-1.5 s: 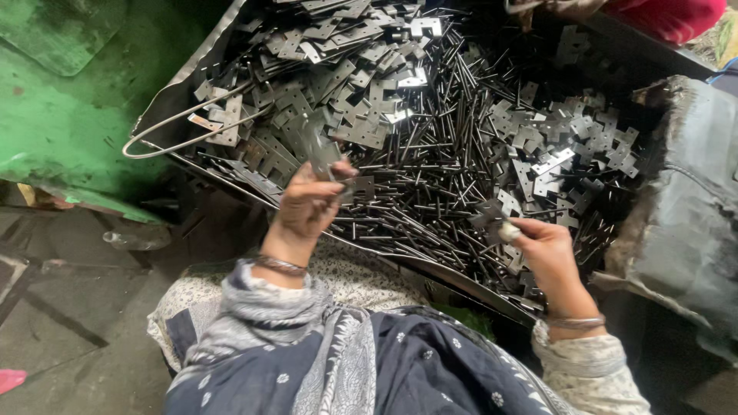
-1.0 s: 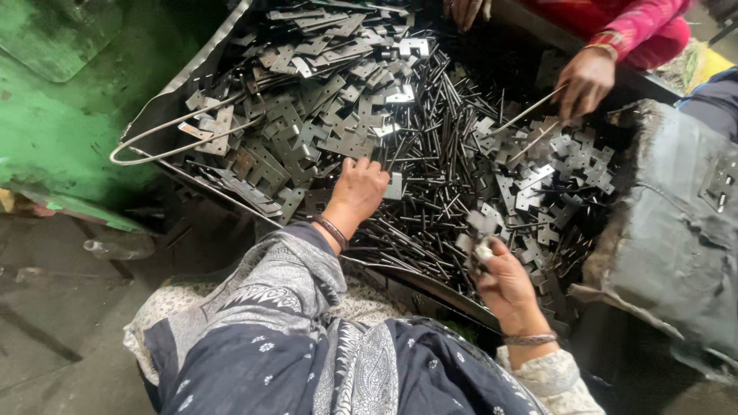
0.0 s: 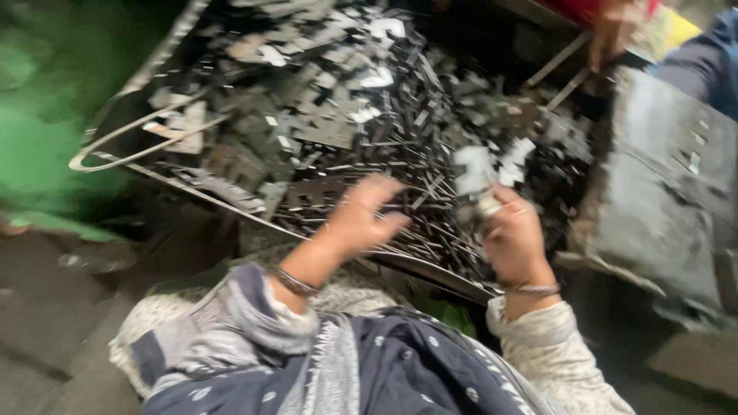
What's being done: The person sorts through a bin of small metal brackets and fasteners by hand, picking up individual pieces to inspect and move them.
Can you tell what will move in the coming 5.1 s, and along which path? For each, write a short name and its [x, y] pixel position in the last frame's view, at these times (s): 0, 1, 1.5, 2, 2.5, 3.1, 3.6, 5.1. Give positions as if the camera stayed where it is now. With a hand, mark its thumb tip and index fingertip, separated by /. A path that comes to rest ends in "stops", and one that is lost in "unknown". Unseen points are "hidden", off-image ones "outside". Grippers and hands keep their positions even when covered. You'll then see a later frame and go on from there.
large metal hinge leaf: [474, 171] [664, 223] [664, 223] hidden hidden hidden hidden hidden
small metal hinge leaf: [475, 205] [672, 229] [672, 229] hidden hidden hidden hidden hidden
large metal hinge leaf: hidden [308, 161] [353, 204] [348, 209] [431, 180] [684, 219] [684, 222] hidden
small metal hinge leaf: hidden [497, 239] [524, 201] [439, 201] [442, 205] [685, 225] [687, 230] hidden
large metal hinge leaf: hidden hidden hidden hidden hidden [291, 164] [321, 152] [358, 203]
small metal hinge leaf: hidden hidden hidden hidden hidden hidden [515, 261] [397, 198]
left hand: [403, 223]/[399, 189] [304, 148]/[314, 136] [344, 194]/[343, 197] [351, 187]/[365, 185] [371, 190]/[360, 174] [300, 164]/[288, 152] [328, 168]/[324, 143] [374, 219]/[377, 181]
right hand: [486, 207]/[480, 192] [496, 241]/[506, 229] [520, 217]/[522, 187] [439, 220]/[437, 210] [453, 210]/[446, 184] [669, 230]/[673, 202] [533, 271]/[522, 259] [415, 207]/[412, 190]

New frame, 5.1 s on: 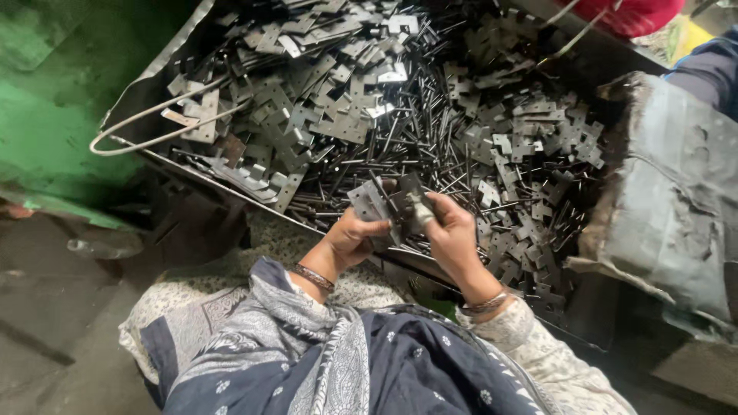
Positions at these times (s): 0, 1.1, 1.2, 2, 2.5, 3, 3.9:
large metal hinge leaf: [372, 205] [685, 204] outside [705, 246] hidden hidden hidden
small metal hinge leaf: [412, 202] [692, 213] outside [713, 252] hidden hidden hidden
large metal hinge leaf: hidden [375, 198] [374, 202] [315, 176] [398, 221] [723, 228] [701, 228]
small metal hinge leaf: hidden hidden hidden [542, 225] [409, 232] [727, 231] [708, 233]
large metal hinge leaf: hidden hidden hidden hidden hidden [314, 156] [419, 205]
left hand: [389, 222]/[393, 184] [376, 203]/[370, 190] [363, 199]/[365, 199] [326, 153]/[330, 154] [373, 181]/[401, 188] [309, 172]/[298, 157] [398, 206]/[405, 202]
right hand: [429, 212]/[427, 195] [687, 217]/[699, 200] outside [533, 237]/[541, 229] [415, 242]/[420, 222] [719, 230]/[726, 211] [531, 262]/[522, 238]

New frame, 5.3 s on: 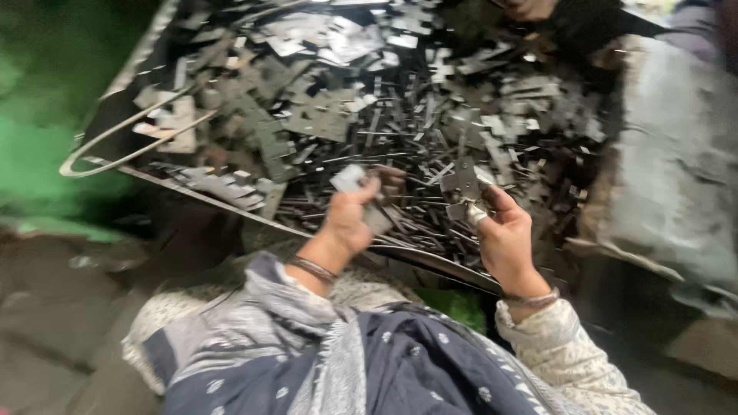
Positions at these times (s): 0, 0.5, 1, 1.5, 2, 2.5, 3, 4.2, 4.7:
U-shaped wire rod: [136, 133] [136, 133] [77, 181] [249, 113] [493, 169] [552, 184] [538, 186] [559, 200] [517, 177]
large metal hinge leaf: [362, 196] [456, 200] [605, 151] outside stops
small metal hinge leaf: [462, 188] [463, 204] [611, 155] outside stops
left hand: [374, 175]/[387, 170] [411, 200]/[400, 163] [148, 188]/[114, 166] [240, 149]/[247, 130] [384, 189]/[383, 151] [335, 186]/[335, 173] [339, 181]/[337, 175] [338, 186]/[336, 181] [328, 185]/[327, 180]
right hand: [473, 214]/[476, 181] [473, 199]/[463, 175] [611, 161]/[612, 148] [457, 205]/[467, 165] [458, 177]/[462, 146] [549, 185]/[556, 172] [529, 187]/[540, 175] [552, 190]/[558, 198] [477, 175]/[493, 163]

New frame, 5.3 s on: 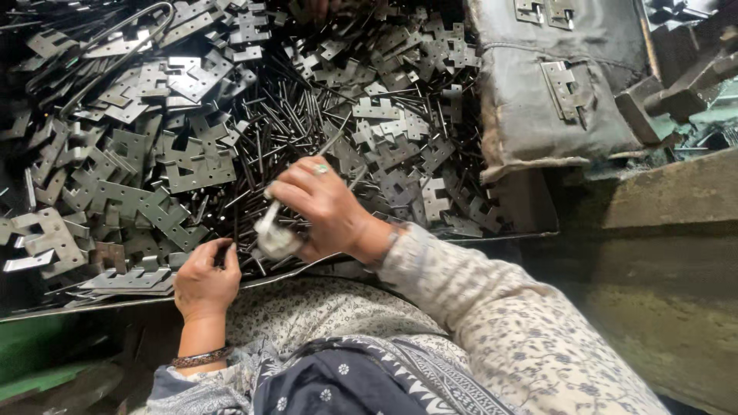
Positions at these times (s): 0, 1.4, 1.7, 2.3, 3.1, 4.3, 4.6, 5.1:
U-shaped wire rod: [302, 205] [327, 197] [303, 202] [352, 116] [364, 104] [352, 81] [330, 103] [234, 196]
left hand: [231, 246]/[228, 240] [234, 247]/[228, 243] [238, 247]/[231, 238] [255, 234]/[245, 229] [253, 233]/[246, 230] [253, 225]/[244, 221] [253, 224]/[243, 215] [171, 236]/[160, 199]
right hand: [283, 226]/[275, 182] [296, 220]/[292, 178] [267, 237]/[263, 195] [333, 132]/[343, 112] [340, 102]/[342, 99] [321, 82]/[333, 88] [296, 137]/[263, 122] [260, 269]/[194, 224]

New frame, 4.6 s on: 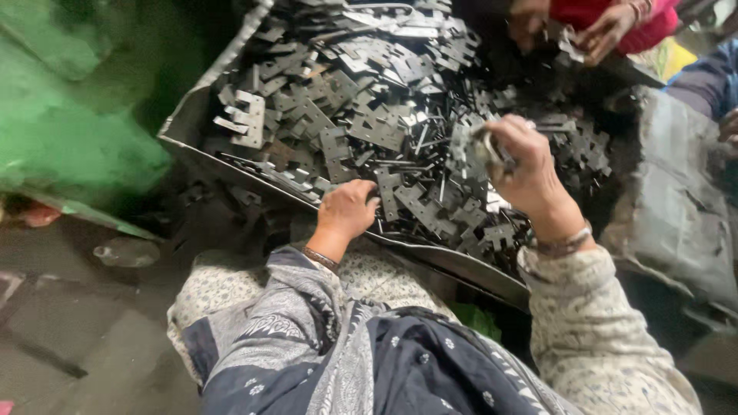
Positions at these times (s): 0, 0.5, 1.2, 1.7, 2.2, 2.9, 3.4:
U-shaped wire rod: [490, 148] [362, 172] [375, 155] [384, 144] [425, 123] [286, 129] [286, 129]
large metal hinge leaf: hidden hidden hidden hidden hidden [241, 152] [379, 174]
left hand: [376, 200]/[370, 189] [346, 172]/[341, 143] [290, 154]/[288, 125] [339, 178]/[321, 135] [349, 193]/[326, 146] [243, 136]/[247, 139] [389, 172]/[384, 177]
right hand: [487, 157]/[477, 134] [378, 235]/[363, 174] [314, 91]/[324, 46] [392, 181]/[393, 125] [406, 166]/[427, 107] [439, 200]/[442, 168] [454, 184]/[449, 168]

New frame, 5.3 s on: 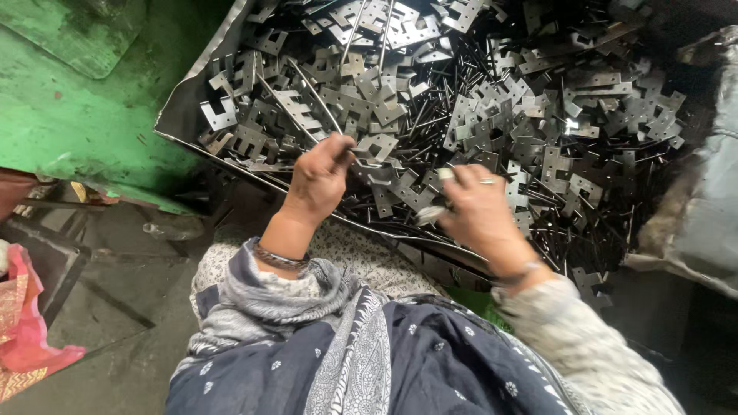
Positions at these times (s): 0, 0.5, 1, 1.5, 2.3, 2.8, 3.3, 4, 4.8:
large metal hinge leaf: [367, 171] [291, 142] [417, 211] [313, 163] [548, 181] outside outside outside hidden
small metal hinge leaf: hidden [493, 187] [517, 204] [494, 189] hidden hidden hidden hidden hidden
large metal hinge leaf: hidden hidden hidden hidden hidden hidden [321, 132] [383, 164] outside
small metal hinge leaf: hidden hidden hidden hidden hidden hidden [520, 157] [518, 197] outside
left hand: [352, 156]/[352, 149] [317, 154]/[310, 114] [403, 204]/[402, 203] [345, 151]/[346, 147] [320, 185]/[296, 157] [337, 185]/[342, 158] [297, 116]/[304, 101] [398, 163]/[407, 161] [400, 159]/[394, 143]
right hand: [441, 215]/[446, 173] [493, 189]/[497, 179] [521, 202]/[525, 192] [508, 182]/[505, 160] unknown

